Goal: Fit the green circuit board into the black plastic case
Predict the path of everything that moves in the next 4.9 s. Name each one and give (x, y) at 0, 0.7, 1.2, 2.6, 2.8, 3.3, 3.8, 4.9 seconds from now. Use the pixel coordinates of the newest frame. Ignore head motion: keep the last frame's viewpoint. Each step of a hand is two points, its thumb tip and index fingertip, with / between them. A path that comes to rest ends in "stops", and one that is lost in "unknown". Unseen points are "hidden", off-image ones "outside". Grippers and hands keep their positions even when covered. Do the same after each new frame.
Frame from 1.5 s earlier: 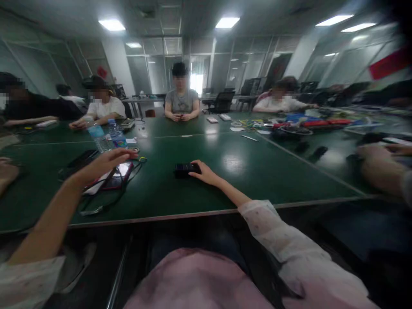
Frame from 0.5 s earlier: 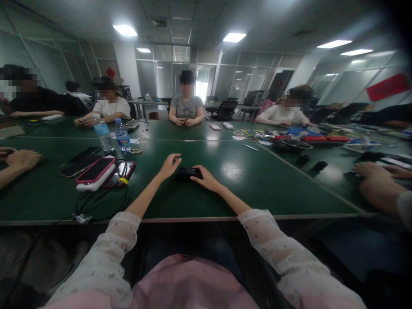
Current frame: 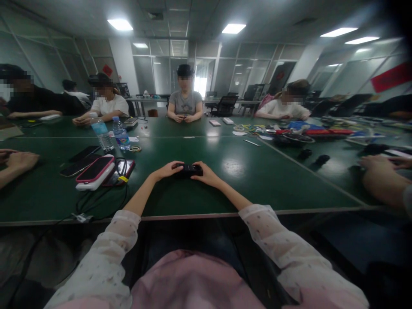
black plastic case: (189, 170) (207, 155) (205, 160) (191, 162) (190, 164) (187, 169) (187, 168) (204, 160)
left hand: (182, 167)/(185, 164) (183, 178)/(186, 167) stops
right hand: (192, 178)/(193, 165) (207, 160)/(214, 153) (205, 165)/(213, 153) (194, 168)/(197, 158) (193, 169)/(196, 158) (192, 177)/(191, 165) (192, 177)/(191, 165) (205, 164)/(212, 156)

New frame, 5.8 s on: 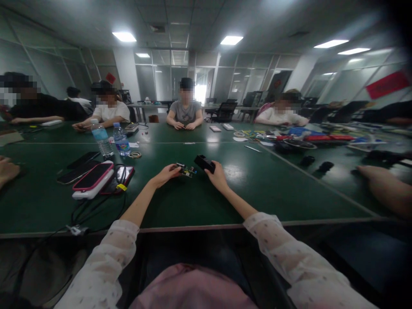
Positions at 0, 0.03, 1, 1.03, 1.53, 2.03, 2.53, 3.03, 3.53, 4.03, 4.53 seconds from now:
black plastic case: (205, 164) (205, 163) (178, 168) (177, 167) (179, 165) (187, 164) (182, 161) (174, 158) (172, 161) (180, 161) (176, 162)
green circuit board: (186, 170) (185, 169) hidden hidden hidden hidden hidden (196, 162) (198, 162) (190, 160) (184, 158)
left hand: (180, 168)/(182, 166) (179, 166)/(182, 166) (172, 157)/(174, 160) (171, 157)/(174, 160) (176, 153)/(183, 156) (189, 158)/(187, 156) (185, 157)/(180, 154) (170, 154)/(176, 151) (169, 159)/(173, 155) (177, 157)/(181, 156) (174, 158)/(180, 155)
right hand: (206, 169)/(210, 161) (206, 168)/(211, 160) (177, 176)/(181, 165) (177, 173)/(181, 165) (185, 158)/(178, 165) (191, 157)/(188, 158) (189, 158)/(189, 156) (198, 161)/(194, 155) (199, 161)/(194, 155) (195, 156)/(195, 151) (190, 154)/(190, 150)

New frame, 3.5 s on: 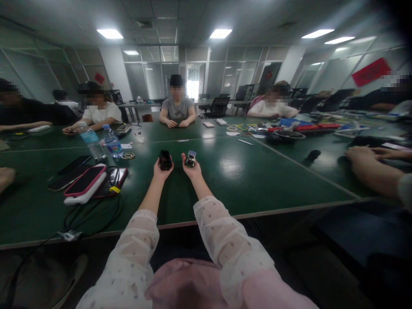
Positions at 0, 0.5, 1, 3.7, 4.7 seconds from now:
black plastic case: (165, 160) (172, 160) (169, 161) (182, 153) (173, 159)
green circuit board: (191, 160) (183, 158) (176, 157) (187, 163) (184, 161)
left hand: (162, 158)/(166, 154) (169, 155)/(173, 155) (167, 157)/(172, 154) (182, 156)/(179, 151) (166, 158)/(171, 158)
right hand: (191, 158)/(187, 153) (187, 153)/(188, 148) (182, 152)/(182, 148) (188, 159)/(185, 156) (190, 159)/(186, 157)

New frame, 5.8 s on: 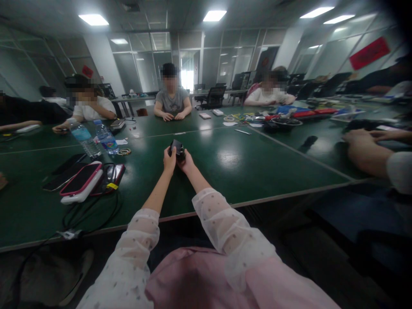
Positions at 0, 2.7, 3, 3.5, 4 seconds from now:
black plastic case: (176, 149) (167, 149) (161, 156) stops
green circuit board: (182, 154) hidden (161, 152) stops
left hand: (175, 148)/(171, 146) (165, 147)/(172, 147) (156, 153)/(166, 150) stops
right hand: (185, 150)/(180, 149) (164, 155)/(169, 144) (182, 149)/(177, 149) (186, 153)/(181, 152) (186, 153)/(181, 152)

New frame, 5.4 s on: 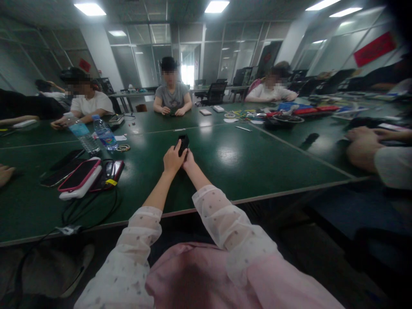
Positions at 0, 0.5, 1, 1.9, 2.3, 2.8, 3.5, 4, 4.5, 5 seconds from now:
black plastic case: (183, 144) (172, 144) (168, 148) (172, 144) stops
left hand: (187, 149)/(181, 142) (167, 144)/(169, 144) (162, 148)/(170, 148) (172, 144)/(168, 143) (173, 145)/(169, 142) stops

